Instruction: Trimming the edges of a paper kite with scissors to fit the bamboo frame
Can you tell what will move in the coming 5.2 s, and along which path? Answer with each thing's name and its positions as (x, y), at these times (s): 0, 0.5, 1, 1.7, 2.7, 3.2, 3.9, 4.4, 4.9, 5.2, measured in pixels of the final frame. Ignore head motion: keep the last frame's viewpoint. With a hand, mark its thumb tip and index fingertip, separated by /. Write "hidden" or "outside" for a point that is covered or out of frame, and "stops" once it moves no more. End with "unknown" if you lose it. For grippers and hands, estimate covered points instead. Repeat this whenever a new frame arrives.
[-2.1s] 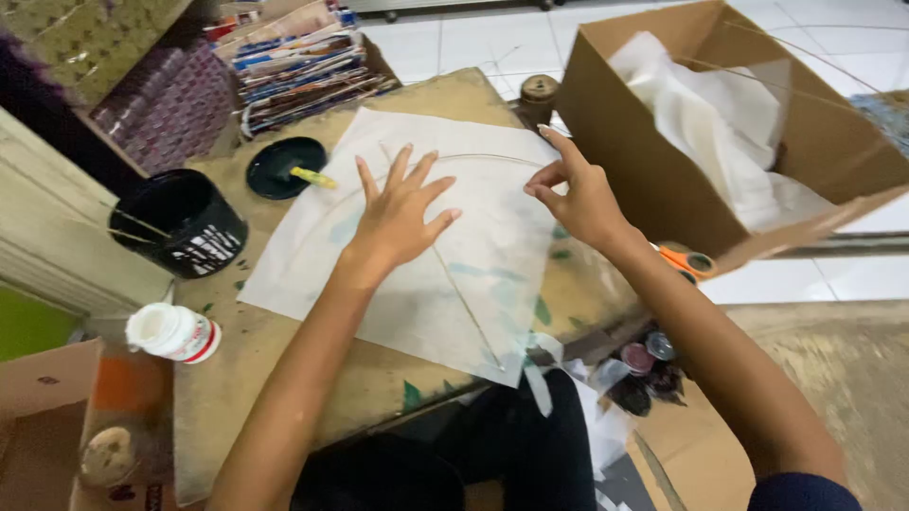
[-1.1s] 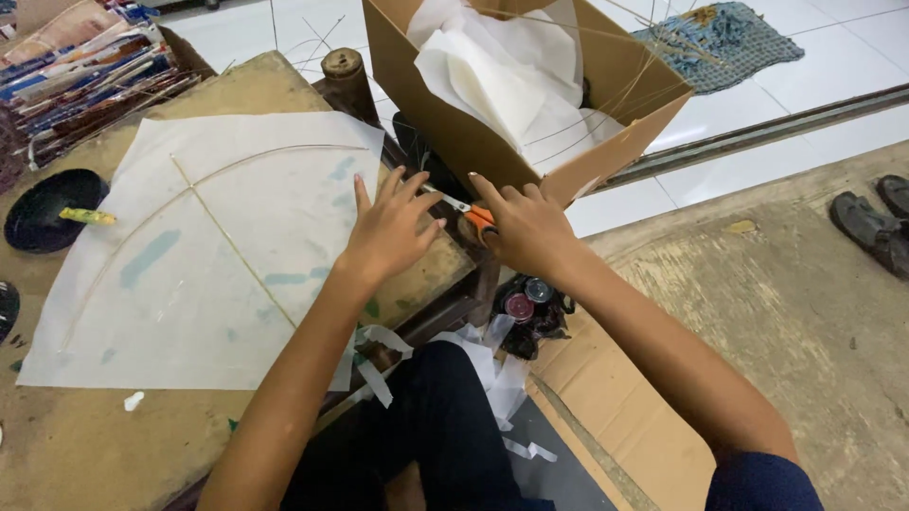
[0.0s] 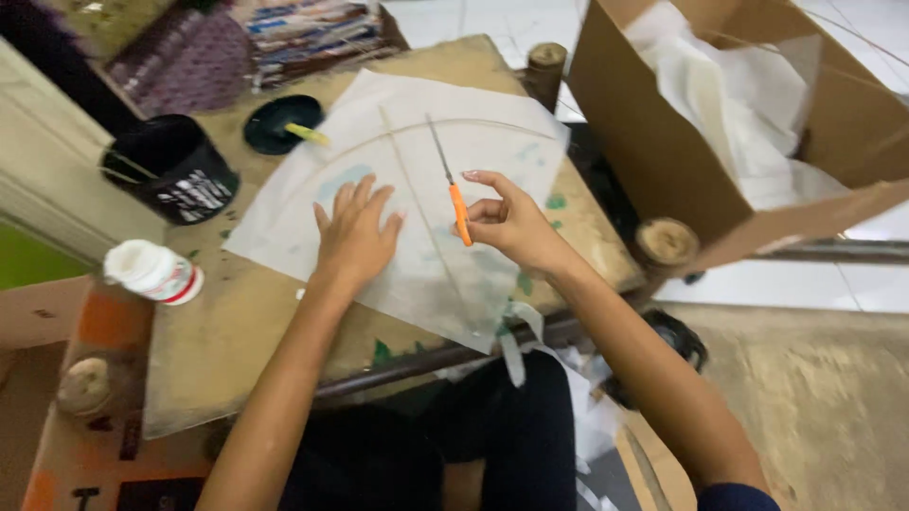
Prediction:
orange-handled scissors: (453, 187) (480, 180) (501, 183) (498, 200) (511, 204) (505, 215) (527, 249) (530, 265) (521, 276) (523, 282)
white paper kite with bamboo frame: (405, 210) (456, 226) (465, 265) (457, 288) (454, 319) (467, 324) (438, 338) (444, 342) (458, 328) (446, 316)
left hand: (398, 218)/(389, 193) (432, 241)/(411, 213) (441, 260)/(417, 225) (437, 308)/(424, 259) (454, 283)/(437, 243) (470, 294)/(454, 248) (442, 303)/(438, 244) (458, 295)/(443, 251) (465, 285)/(453, 241) (438, 270)/(429, 232)
right hand: (462, 231)/(466, 176) (468, 227)/(471, 160) (508, 198)/(486, 170) (512, 228)/(479, 177) (496, 230)/(487, 188) (492, 250)/(481, 201) (525, 281)/(500, 235) (520, 305)/(505, 250) (511, 315)/(495, 261) (513, 320)/(496, 267)

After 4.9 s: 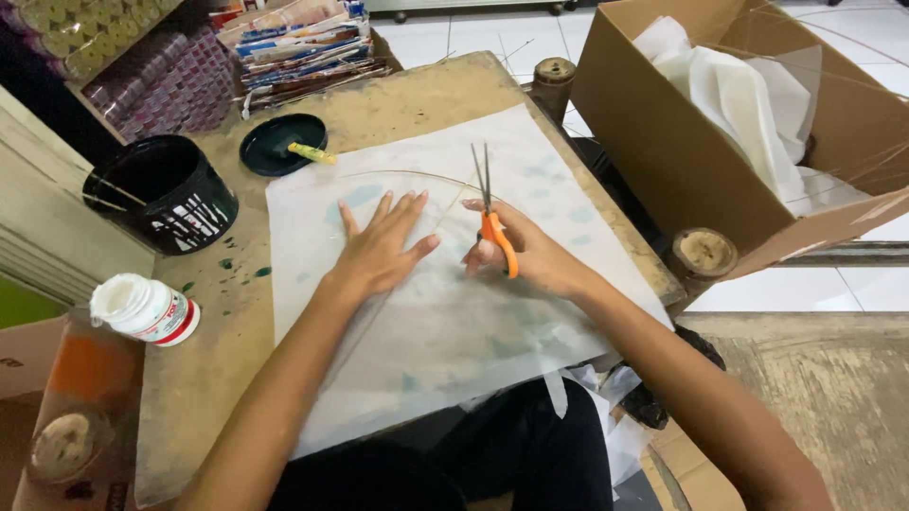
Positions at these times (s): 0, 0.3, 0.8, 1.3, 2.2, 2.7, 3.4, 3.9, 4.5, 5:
orange-handled scissors: (489, 216) (490, 221) (552, 245) (636, 336) (569, 445) (566, 428) (563, 431) (553, 421) (556, 415) (557, 406)
white paper kite with bamboo frame: (433, 277) (423, 268) (393, 269) (379, 281) (422, 269) (411, 269) (427, 269) (404, 269) (406, 266) (418, 266)
left hand: (438, 235)/(426, 196) (412, 223)/(401, 189) (481, 247)/(480, 215) (519, 309)/(504, 270) (525, 327)/(536, 290) (537, 339)/(542, 303) (539, 333)/(548, 295) (517, 324)/(524, 291) (528, 319)/(531, 282) (505, 280)/(494, 230)
right hand: (478, 251)/(463, 205) (480, 254)/(465, 211) (538, 279)/(519, 230) (657, 376)/(576, 323) (593, 499)/(527, 444) (596, 470)/(517, 419) (571, 482)/(520, 435) (555, 462)/(519, 443) (563, 453)/(518, 437) (566, 440)/(511, 426)

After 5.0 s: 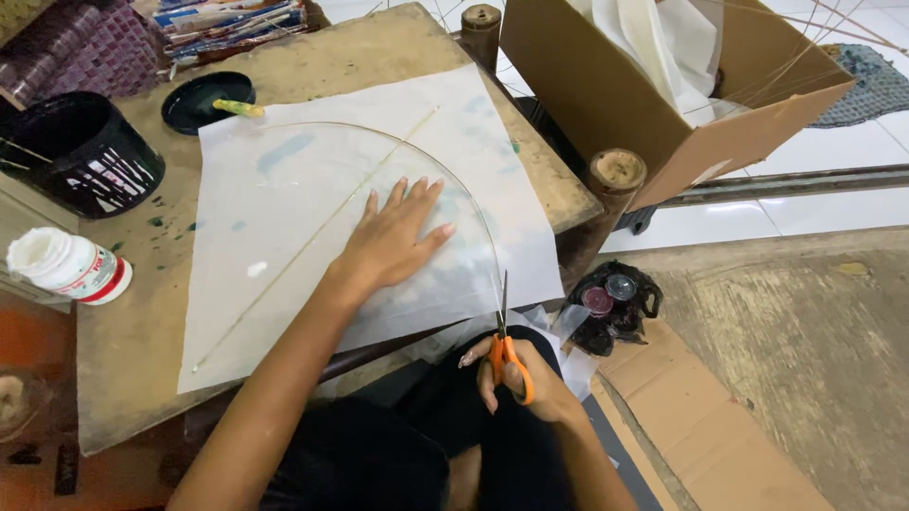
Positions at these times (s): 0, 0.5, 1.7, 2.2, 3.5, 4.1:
left hand: (448, 229)/(436, 183) (439, 223)/(433, 176) (482, 264)/(485, 225) (481, 269)/(477, 234) stops
right hand: (509, 363)/(465, 365) (525, 362)/(472, 366) (509, 352)/(481, 367) (510, 354)/(482, 370) stops

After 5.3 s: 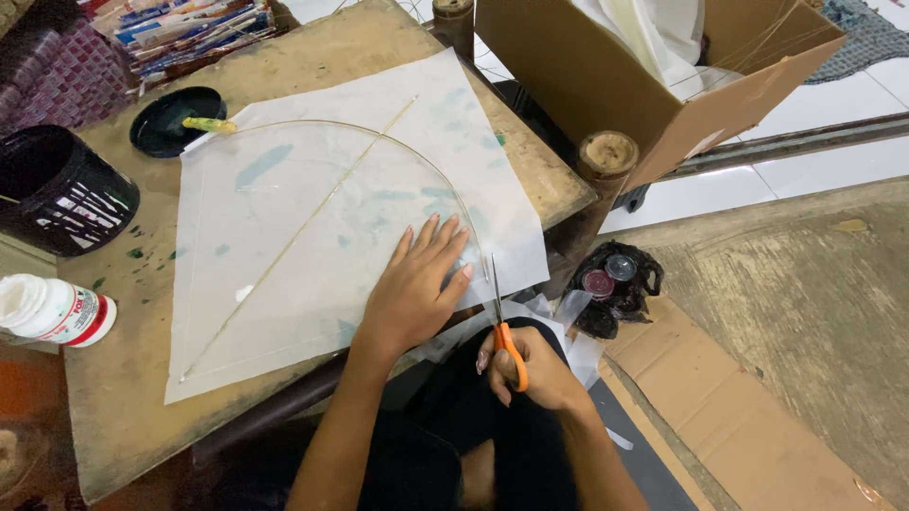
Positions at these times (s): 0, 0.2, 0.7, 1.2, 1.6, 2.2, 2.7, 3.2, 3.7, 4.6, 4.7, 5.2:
left hand: (471, 268)/(467, 232) (470, 268)/(466, 232) (470, 267)/(466, 232) (472, 267)/(465, 231) (470, 265)/(464, 231) (470, 267)/(464, 232) (470, 266)/(464, 233) (471, 267)/(465, 232) (470, 267)/(464, 234) (472, 288)/(475, 244) (464, 281)/(467, 236) (457, 250)/(446, 213)

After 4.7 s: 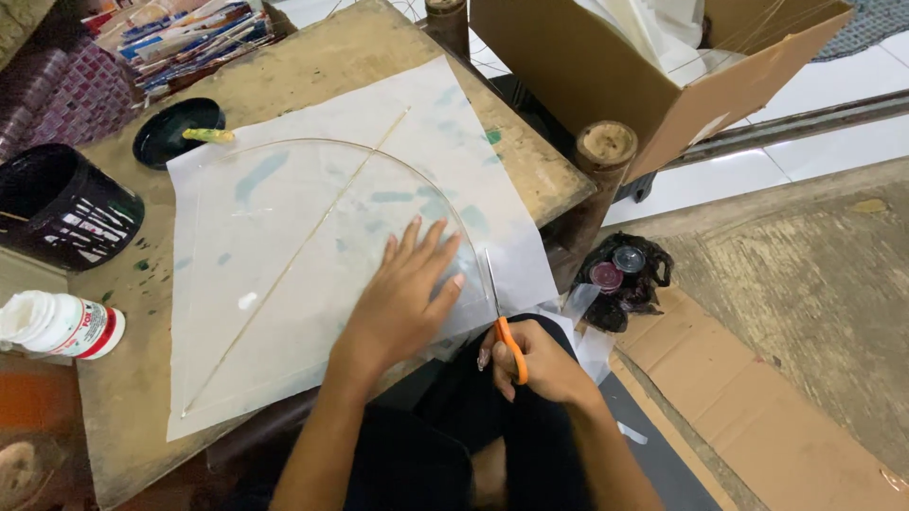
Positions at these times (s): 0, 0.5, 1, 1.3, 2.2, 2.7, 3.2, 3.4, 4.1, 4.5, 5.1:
left hand: (459, 283)/(461, 237) (452, 251)/(441, 214) (451, 253)/(442, 214) (451, 251)/(442, 214) (453, 253)/(441, 215) (452, 255)/(442, 216) stops

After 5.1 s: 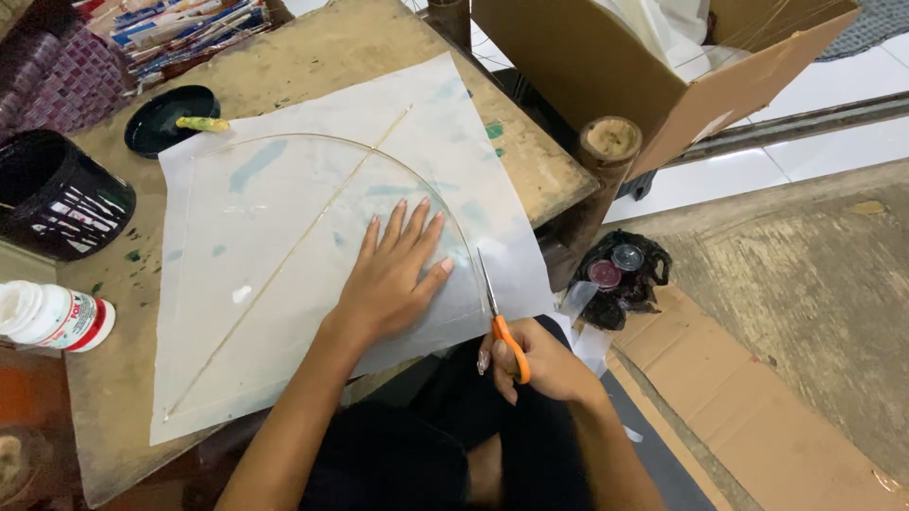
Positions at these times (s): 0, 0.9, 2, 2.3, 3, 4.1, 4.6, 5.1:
white paper kite with bamboo frame: (335, 241) (332, 243) (330, 250) (330, 251) (327, 263) (326, 271) (323, 274) (325, 280)
left hand: (450, 259)/(440, 217) (447, 261)/(439, 218) (446, 262)/(439, 222) (443, 268)/(434, 219) (442, 283)/(431, 232) (426, 275)/(432, 236) (418, 257)/(412, 213) (420, 272)/(417, 225)
right hand: (493, 345)/(489, 370) (487, 350)/(491, 372) (477, 348)/(488, 371) (482, 350)/(480, 368) (475, 355)/(477, 376) (473, 358)/(491, 385) (471, 362)/(478, 378) (473, 350)/(485, 377)

